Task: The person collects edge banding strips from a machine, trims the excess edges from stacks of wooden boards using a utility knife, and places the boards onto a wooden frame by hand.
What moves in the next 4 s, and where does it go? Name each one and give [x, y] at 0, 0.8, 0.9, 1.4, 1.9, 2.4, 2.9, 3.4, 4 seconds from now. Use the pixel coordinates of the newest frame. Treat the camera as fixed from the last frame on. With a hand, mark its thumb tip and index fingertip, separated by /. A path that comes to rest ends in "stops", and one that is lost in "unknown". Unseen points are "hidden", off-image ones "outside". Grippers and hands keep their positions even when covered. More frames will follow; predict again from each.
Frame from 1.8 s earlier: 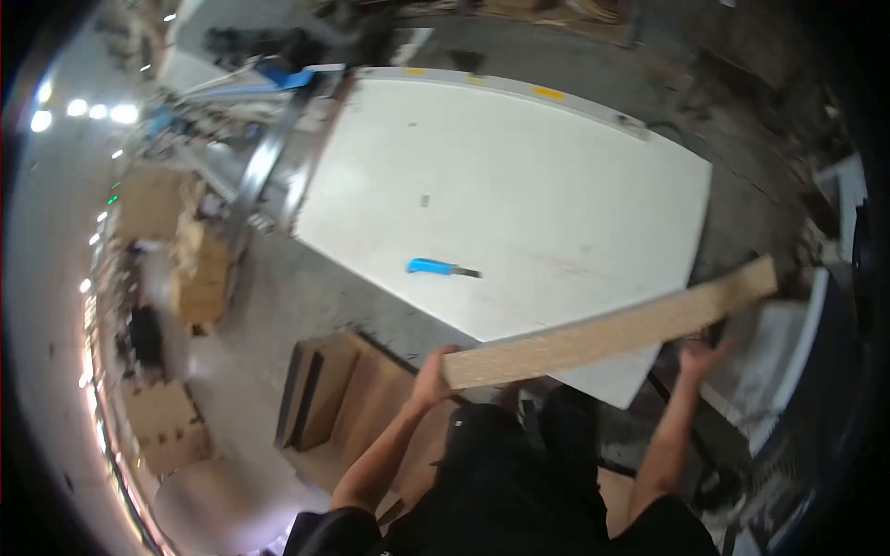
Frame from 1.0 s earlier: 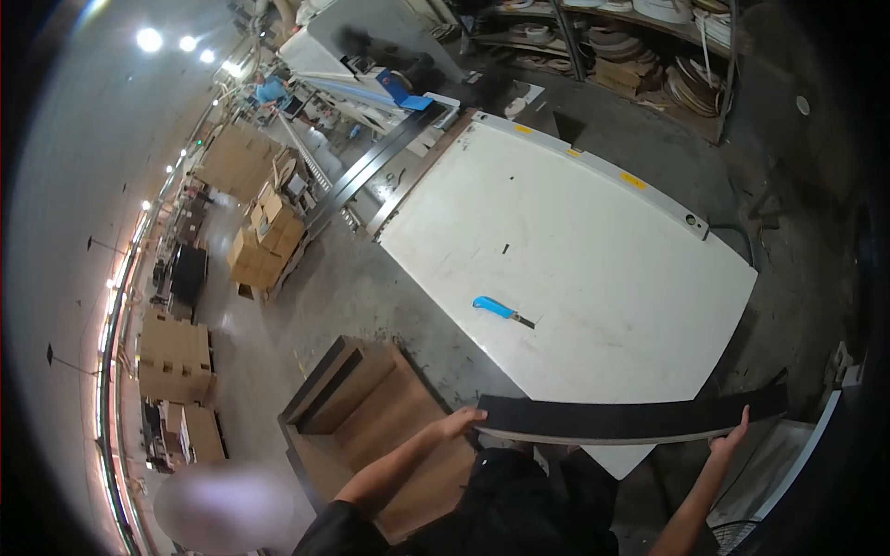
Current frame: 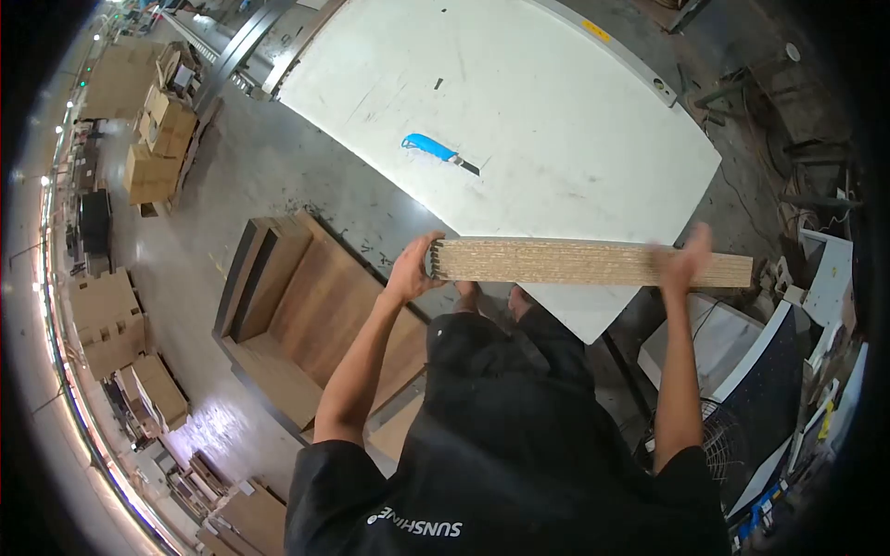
stack of black-faced wooden boards: [595, 263] [600, 249] [598, 249] [583, 243] [571, 240] [551, 236] [541, 237] stops
blue utility knife: [438, 150] [438, 150] [438, 150] [447, 162] [431, 225] [427, 226] [424, 240] [427, 243] [435, 242]
left hand: [445, 280]/[441, 234] [448, 246]/[450, 199] [439, 245]/[446, 198] [434, 171]/[439, 148] [425, 219]/[433, 217] [420, 220]/[432, 214] [448, 245]/[428, 223] [447, 243]/[431, 229] [447, 241]/[444, 229]
right hand: [649, 243]/[698, 220] [479, 252]/[491, 194] [470, 250]/[481, 195] [467, 245]/[482, 202] [463, 246]/[482, 201] [455, 247]/[472, 193] [457, 243]/[468, 194] stops

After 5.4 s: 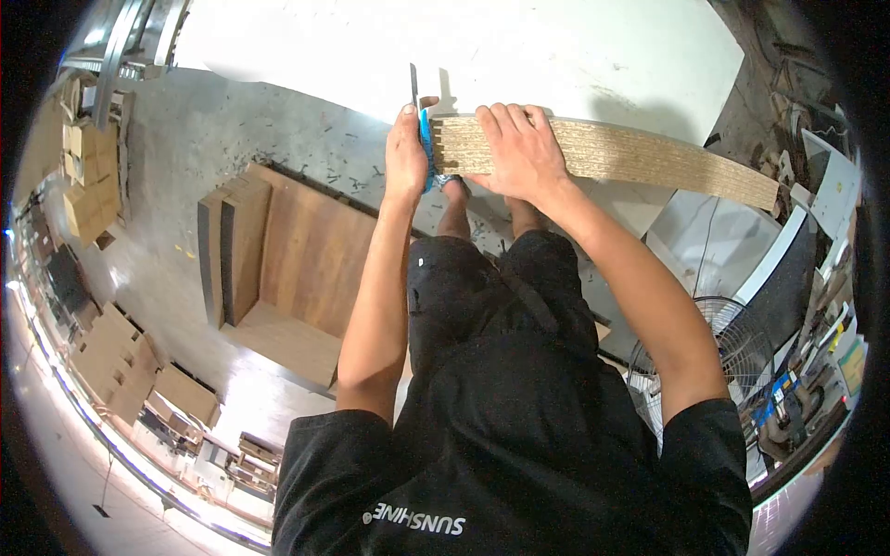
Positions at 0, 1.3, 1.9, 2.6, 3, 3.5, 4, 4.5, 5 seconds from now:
stack of black-faced wooden boards: [615, 153] [633, 160] [629, 159] [627, 156] [624, 155] [618, 153] [611, 152] stops
blue utility knife: [423, 125] [433, 198] [420, 198] [409, 194] [394, 157] [411, 122] [416, 197] [415, 186] [405, 145]
left hand: [407, 107]/[433, 103] [435, 218]/[424, 183] [430, 206]/[424, 170] [424, 200]/[425, 165] [411, 148]/[413, 116] [431, 119]/[407, 95] [421, 199]/[404, 161] [423, 194]/[423, 160] [417, 149]/[420, 119]

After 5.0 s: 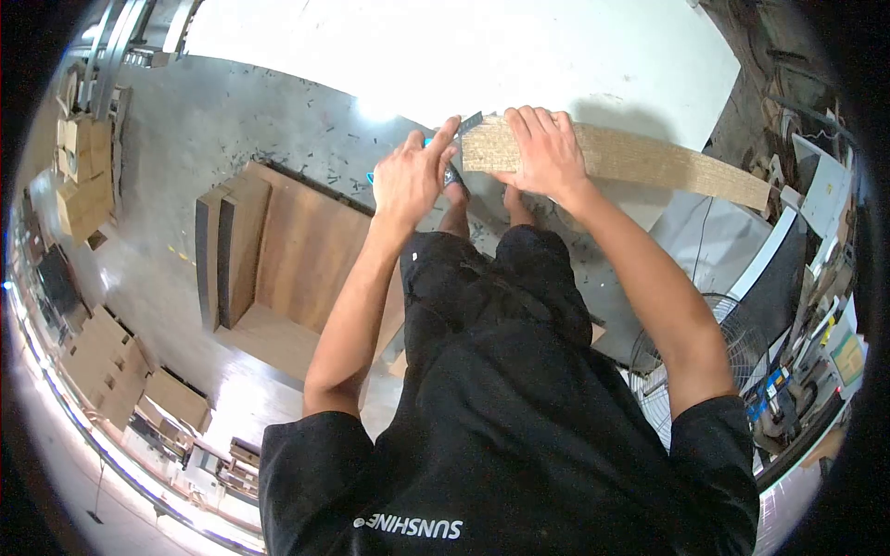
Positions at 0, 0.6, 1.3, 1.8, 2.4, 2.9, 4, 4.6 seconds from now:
stack of black-faced wooden boards: [622, 156] [623, 156] [628, 159] [657, 169] [680, 170] [673, 169] [456, 301] [255, 341]
blue utility knife: [428, 143] [409, 138] [392, 111] [380, 92] [460, 39] stops
left hand: [452, 146]/[454, 117] [435, 131]/[460, 101] [442, 149]/[458, 115] [427, 98]/[463, 73] [491, 185]/[493, 118] [483, 173]/[480, 112] [362, 394]/[335, 362] [291, 430]/[282, 408]
right hand: [496, 169]/[511, 112] [496, 170]/[511, 112] [496, 171]/[512, 111] [492, 181]/[514, 111] [507, 184]/[520, 120] [738, 218]/[725, 186] [701, 150]/[656, 121] [224, 193]/[224, 192]

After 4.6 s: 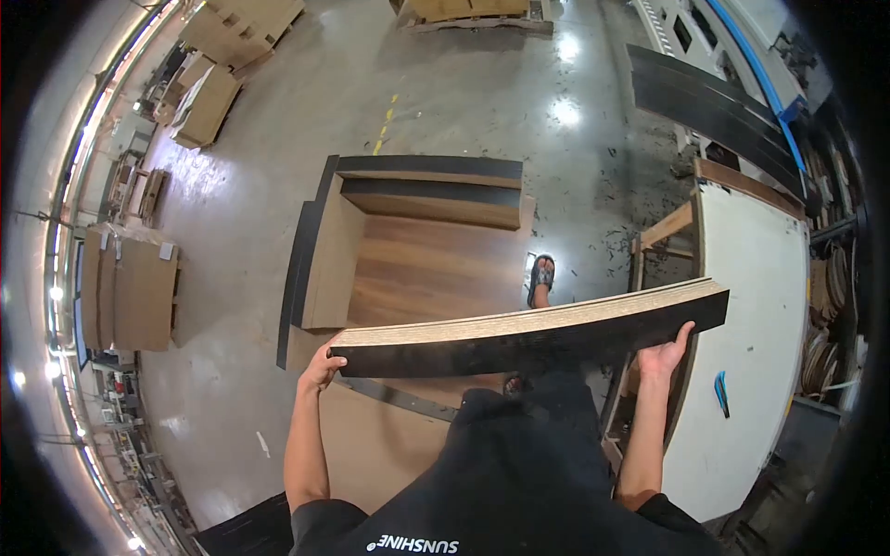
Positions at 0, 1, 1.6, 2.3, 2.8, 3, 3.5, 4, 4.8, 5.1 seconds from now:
stack of black-faced wooden boards: [535, 339] [486, 204] [472, 188] [472, 194] [478, 188] [479, 189] [452, 190] [429, 190] [424, 185] [423, 192]
left hand: [346, 364]/[352, 333] [389, 207]/[389, 209] [394, 183]/[384, 183] [442, 179]/[449, 187] [436, 178]/[447, 184] [438, 176]/[448, 183] [422, 178]/[432, 185] [402, 180]/[411, 189] [396, 176]/[405, 185] [392, 183]/[404, 193]
right hand: [693, 321]/[673, 302] [590, 202]/[578, 204] [568, 195]/[559, 199] [558, 203]/[540, 213] [572, 187]/[571, 201] [573, 189]/[571, 201] [542, 195]/[551, 202] [518, 187]/[526, 197] [512, 182]/[519, 195] [540, 160]/[543, 180]

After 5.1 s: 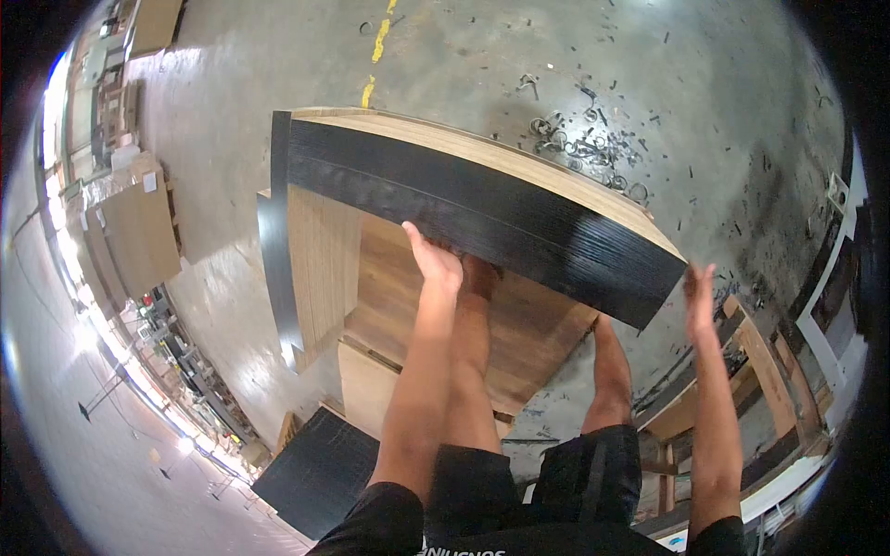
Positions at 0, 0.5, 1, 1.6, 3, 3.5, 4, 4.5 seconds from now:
stack of black-faced wooden boards: [470, 232] [461, 213] [462, 195] [480, 220] [487, 242] [457, 225] stops
left hand: [401, 224]/[428, 212] [334, 208]/[376, 196] [324, 196]/[355, 181] [352, 198]/[383, 184] [416, 263]/[410, 253] [258, 159]/[254, 166] [270, 146]/[276, 153] [274, 146]/[281, 156]
right hand: [713, 267]/[691, 262] [412, 110]/[433, 108] [341, 136]/[372, 130] [411, 134]/[441, 129] [702, 263]/[667, 253] [696, 274]/[674, 265] [684, 277]/[687, 283] [684, 276]/[686, 282]

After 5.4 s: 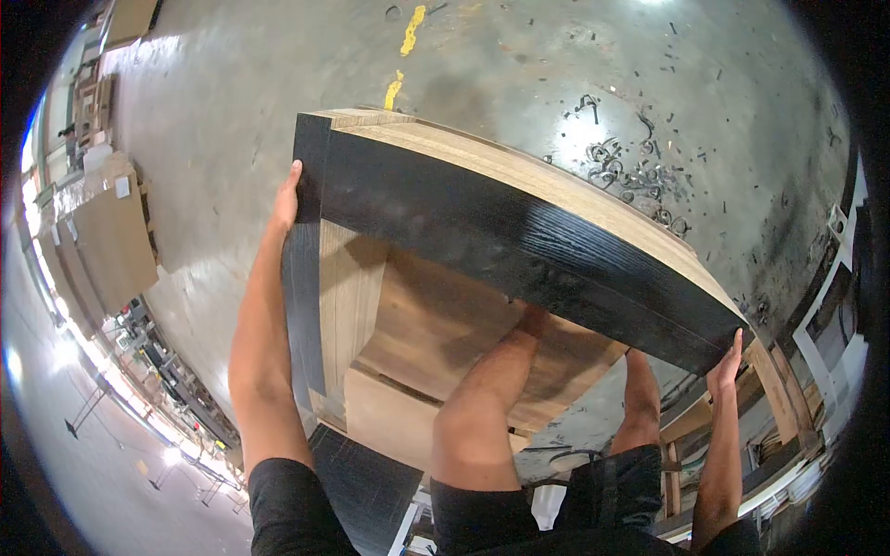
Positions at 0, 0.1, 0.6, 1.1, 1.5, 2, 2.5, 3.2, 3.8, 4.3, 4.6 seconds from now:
stack of black-faced wooden boards: [526, 275] [526, 275] [519, 276] [518, 265] [524, 262] [514, 265] [634, 357] stops
left hand: [295, 159]/[299, 170] [293, 161]/[299, 172] [289, 161]/[297, 170] [261, 242]/[268, 251] [265, 242]/[269, 253] [259, 249]/[275, 255] [326, 369]/[305, 359] outside outside/[617, 553] [600, 526]/[601, 515] [610, 538]/[612, 527]
right hand: [743, 330]/[731, 330] [750, 335]/[722, 324] [744, 343]/[718, 334] [737, 351]/[714, 340] [731, 350]/[715, 342] [731, 351]/[713, 344] [663, 437]/[662, 424] unknown

